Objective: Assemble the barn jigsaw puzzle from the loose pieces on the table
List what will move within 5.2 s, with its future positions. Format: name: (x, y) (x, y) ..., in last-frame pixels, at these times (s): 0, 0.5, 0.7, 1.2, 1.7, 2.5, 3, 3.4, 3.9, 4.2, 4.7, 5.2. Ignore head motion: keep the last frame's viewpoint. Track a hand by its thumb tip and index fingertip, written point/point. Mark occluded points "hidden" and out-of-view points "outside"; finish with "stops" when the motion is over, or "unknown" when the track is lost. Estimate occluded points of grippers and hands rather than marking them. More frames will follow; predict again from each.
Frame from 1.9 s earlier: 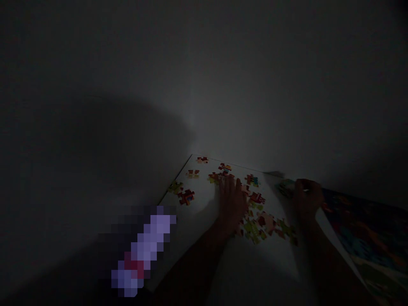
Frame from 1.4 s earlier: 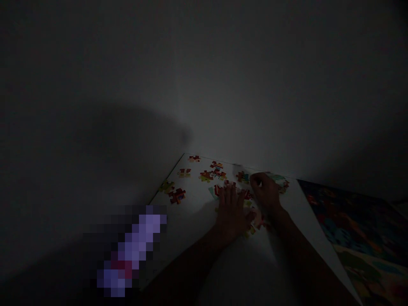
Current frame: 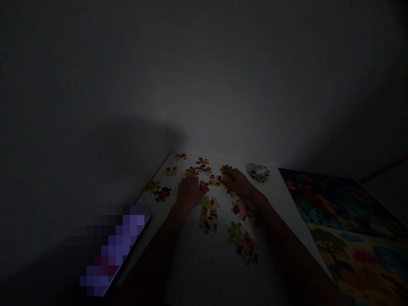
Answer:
orange striped puzzle edge piece: (203, 186) (203, 186) (203, 186) (203, 186) (204, 182) (211, 178) (263, 167) (262, 170) (262, 170) hidden hidden hidden
peach puzzle edge piece: (215, 180) (217, 180) (223, 173) (271, 161) (265, 167) (258, 170) hidden hidden hidden hidden hidden hidden
left hand: (204, 187)/(196, 181) (204, 188)/(197, 184) (202, 186)/(192, 182) (199, 190)/(193, 184) (200, 187)/(198, 175) (209, 179)/(209, 170) (256, 162)/(260, 155) (256, 165)/(257, 159) (225, 181)/(228, 180) (227, 183)/(229, 181) (231, 192)/(232, 184) (225, 182)/(231, 179)
right hand: (221, 181)/(221, 174) (217, 185)/(219, 178) (222, 176)/(228, 173) (269, 164)/(271, 158) (271, 168)/(271, 164) (273, 178)/(273, 172) (268, 187)/(272, 182) (266, 189)/(271, 179) (273, 188)/(273, 182) (279, 168)/(282, 164) (265, 165)/(268, 161) (270, 162)/(270, 163)

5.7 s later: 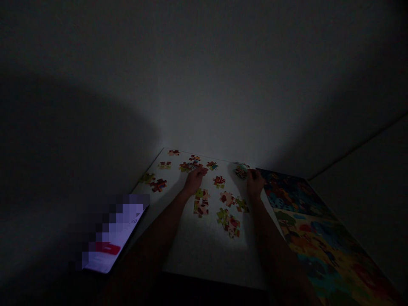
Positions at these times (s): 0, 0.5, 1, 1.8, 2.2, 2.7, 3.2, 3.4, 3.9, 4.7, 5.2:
pink puzzle piece with red tips: (228, 199) (228, 199) (228, 199) (228, 199) (228, 199) (228, 199) (218, 192) (213, 189) (209, 192) stops
pink and crimson puzzle piece: (233, 226) (233, 226) (233, 226) (213, 223) (191, 215) (184, 210) stops
green and peach puzzle piece: (202, 195) (202, 195) (199, 187) (183, 181) stops
peach and maroon puzzle piece: (201, 208) (201, 208) (199, 199) (193, 197) stops
green and orange puzzle piece: (185, 167) (185, 167) (185, 167) (185, 167) (185, 167) (185, 167) (185, 167) (185, 167) (187, 168) (191, 168) (193, 170)
left hand: (202, 173)/(209, 172) (195, 196)/(203, 191) (197, 195)/(202, 189) (205, 226)/(210, 217) (182, 226)/(186, 213) (228, 213)/(225, 197) (210, 198)/(213, 189) (206, 194)/(209, 187) (199, 174)/(197, 167) (203, 179)/(205, 172) (218, 187)/(222, 183)
right hand: (249, 170)/(248, 171) (239, 180)/(237, 181) (234, 186)/(232, 186) (232, 186)/(230, 186) (232, 187)/(231, 187) (241, 183)/(238, 181) (241, 182)/(238, 181) (239, 183)/(236, 182) stops

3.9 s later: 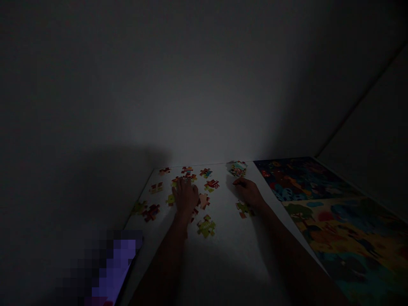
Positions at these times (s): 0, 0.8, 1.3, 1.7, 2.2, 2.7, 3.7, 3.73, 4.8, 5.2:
yellow and peach puzzle piece: (156, 188) (156, 188) (156, 188) (156, 188) (156, 188) (168, 186) (176, 185) (176, 186) (171, 185) (171, 185)
left hand: (193, 187)/(190, 179) (199, 191)/(199, 182) (215, 195)/(218, 190) (215, 195)/(219, 191) (176, 185)/(176, 180) (186, 188)/(184, 184) (195, 190)/(194, 182) (194, 189)/(193, 182) (214, 198)/(219, 184) unknown
right hand: (237, 186)/(233, 184) (237, 185)/(234, 185) (236, 185)/(234, 186) (236, 185)/(234, 186) (236, 186)/(234, 185) (236, 186)/(236, 185) (228, 188)/(230, 187) (228, 188)/(230, 187) (213, 191)/(214, 186) (211, 221)/(215, 223)

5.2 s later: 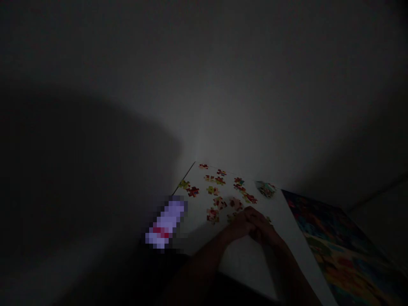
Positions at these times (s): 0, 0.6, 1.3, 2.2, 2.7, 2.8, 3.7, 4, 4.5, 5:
pink puzzle piece with red tips: (236, 204) (236, 204) (236, 204) (236, 204) (234, 201) (230, 196) hidden hidden hidden hidden
right hand: (246, 214)/(244, 218) (248, 220)/(246, 221) (247, 221)/(246, 221) (256, 214)/(258, 209) (238, 197)/(246, 191) (232, 192)/(240, 187) (229, 179)/(226, 179) (223, 184)/(223, 178) (222, 185)/(226, 179) (227, 183)/(225, 178)

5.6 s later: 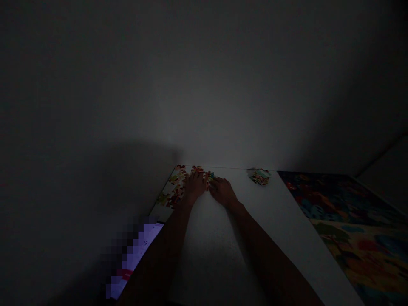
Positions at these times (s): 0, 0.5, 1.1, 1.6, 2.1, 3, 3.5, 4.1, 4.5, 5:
stack of puzzle edge pieces: (259, 176) (259, 176) (251, 182) (244, 186) (239, 206) hidden hidden hidden hidden hidden
left hand: (204, 180)/(204, 173) (211, 187)/(210, 179) (222, 198)/(218, 187) (219, 195)/(217, 185) (219, 198)/(225, 193) (240, 259)/(247, 243) (252, 209)/(247, 197) (275, 200)/(265, 187) (250, 197)/(253, 194) (233, 214)/(235, 201)
right hand: (210, 187)/(208, 183) (223, 181)/(218, 176) unknown

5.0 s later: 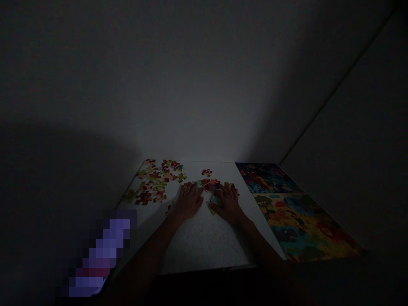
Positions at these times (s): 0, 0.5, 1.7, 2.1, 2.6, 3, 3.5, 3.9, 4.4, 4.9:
left hand: (201, 199)/(203, 189) (211, 202)/(214, 191) (205, 227)/(201, 209) (210, 231)/(212, 212) (207, 198)/(202, 187) (211, 176)/(201, 168) (230, 180)/(221, 169) (214, 202)/(208, 186) (201, 212)/(194, 196) (207, 179)/(205, 171)
right hand: (212, 204)/(214, 189) (213, 192)/(212, 183) (202, 214)/(203, 198) (199, 191)/(201, 180) (219, 180)/(226, 175) (212, 198)/(219, 188) (204, 206)/(201, 198) (221, 204)/(228, 191) (211, 181)/(215, 173) (211, 194)/(212, 186)

